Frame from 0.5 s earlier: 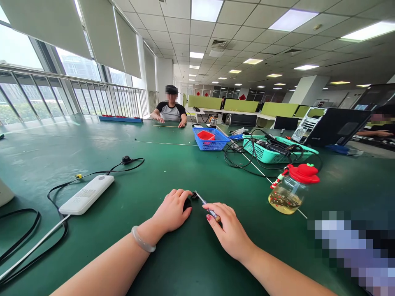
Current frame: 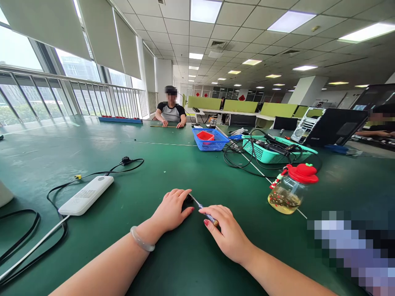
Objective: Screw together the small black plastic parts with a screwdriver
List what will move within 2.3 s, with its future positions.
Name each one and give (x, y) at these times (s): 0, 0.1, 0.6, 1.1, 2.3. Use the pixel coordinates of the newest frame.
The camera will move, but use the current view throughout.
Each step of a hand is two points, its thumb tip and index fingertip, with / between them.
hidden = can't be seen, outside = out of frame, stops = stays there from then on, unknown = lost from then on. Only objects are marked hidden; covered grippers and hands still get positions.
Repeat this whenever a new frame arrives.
black plastic block housing: (187, 202) (187, 203) (186, 202) (186, 201) (64, 262)
left hand: (192, 208)/(193, 192) (193, 209)/(193, 194) (191, 206)/(191, 196) (191, 204)/(189, 198) (74, 264)/(84, 244)
right hand: (207, 219)/(198, 212) (206, 220)/(198, 214) (208, 220)/(199, 214) (209, 211)/(202, 205) (206, 216)/(199, 211)

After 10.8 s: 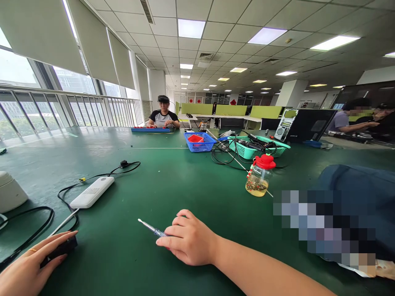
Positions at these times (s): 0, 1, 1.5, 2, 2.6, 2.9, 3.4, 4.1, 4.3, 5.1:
screwdriver with translucent handle: (158, 233) (158, 232) (157, 233) (163, 222) (199, 195) (196, 202) (194, 203) (190, 209) (190, 209) (189, 205)
black plastic block housing: hidden hidden hidden (106, 223) (185, 191) (183, 191) stops
right hand: (167, 244)/(159, 243) (168, 244)/(159, 244) (168, 244)/(158, 244) (172, 234)/(163, 232) (196, 193)/(197, 198) (189, 201)/(196, 209) (188, 202)/(193, 209) (186, 211)/(187, 214) (186, 212)/(186, 212) (189, 208)/(184, 205)

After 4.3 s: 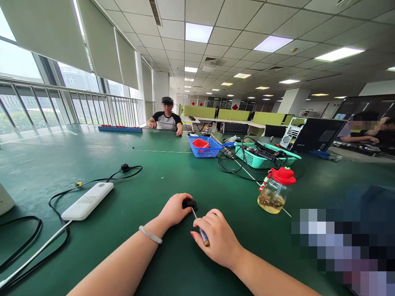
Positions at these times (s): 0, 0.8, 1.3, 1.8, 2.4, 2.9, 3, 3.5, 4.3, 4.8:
screwdriver with translucent handle: (200, 227) (199, 223) (199, 222) (199, 223) (202, 219) (203, 218) (202, 217) (206, 208) (210, 206) (211, 205)
right hand: (195, 230)/(195, 230) (198, 226)/(193, 222) (198, 226)/(193, 222) (196, 227)/(192, 221) (202, 220)/(197, 220) (203, 218)/(199, 221) (204, 218)/(198, 221) (206, 210)/(201, 210) (214, 200)/(209, 205) (214, 199)/(209, 205)

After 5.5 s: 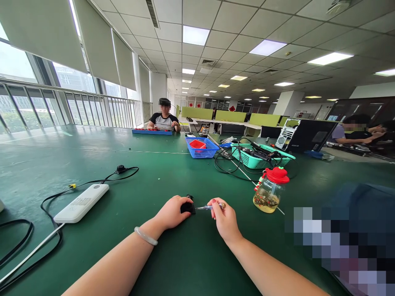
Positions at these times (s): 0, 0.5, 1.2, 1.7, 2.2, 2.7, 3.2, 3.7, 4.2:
screwdriver with translucent handle: (209, 207) (208, 208) (206, 209) (206, 206) (207, 206) (191, 236) (190, 228) (190, 228) (198, 219)
left hand: (188, 214)/(193, 203) (189, 215)/(192, 203) (189, 216)/(194, 202) (193, 214)/(194, 206) (190, 220)/(196, 199) (189, 219)/(195, 195) (191, 219)/(195, 202) stops
right hand: (213, 199)/(208, 208) (210, 200)/(207, 209) (209, 202)/(205, 210) (209, 202)/(205, 206) (209, 203)/(205, 206) (196, 244)/(187, 241) (196, 238)/(187, 233) (196, 237)/(187, 231) (201, 227)/(192, 224)

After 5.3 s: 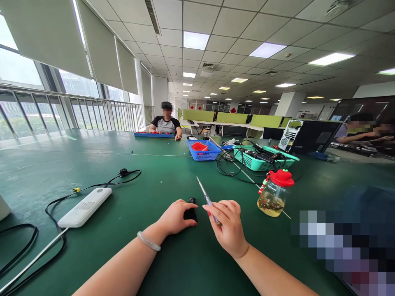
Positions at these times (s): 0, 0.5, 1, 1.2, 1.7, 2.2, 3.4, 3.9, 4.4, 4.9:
screwdriver with translucent handle: (209, 201) (213, 213) (208, 223) (208, 221) (211, 215) (209, 218) (206, 205) (207, 207) (214, 201) (211, 206)
left hand: (197, 225)/(198, 207) (197, 232)/(196, 208) (192, 227)/(196, 213) (192, 228)/(195, 213) (191, 226)/(195, 212) (193, 225)/(195, 211) (181, 206)/(181, 206) (199, 215)/(194, 195) (201, 216)/(200, 198) (195, 218)/(200, 212)
right hand: (214, 210)/(203, 204) (215, 215)/(208, 213) (208, 221)/(205, 225) (208, 219)/(205, 224) (214, 207)/(208, 215) (211, 217)/(206, 220) (207, 208)/(202, 203) (207, 208)/(202, 204) (215, 201)/(210, 199) (210, 206)/(206, 204)

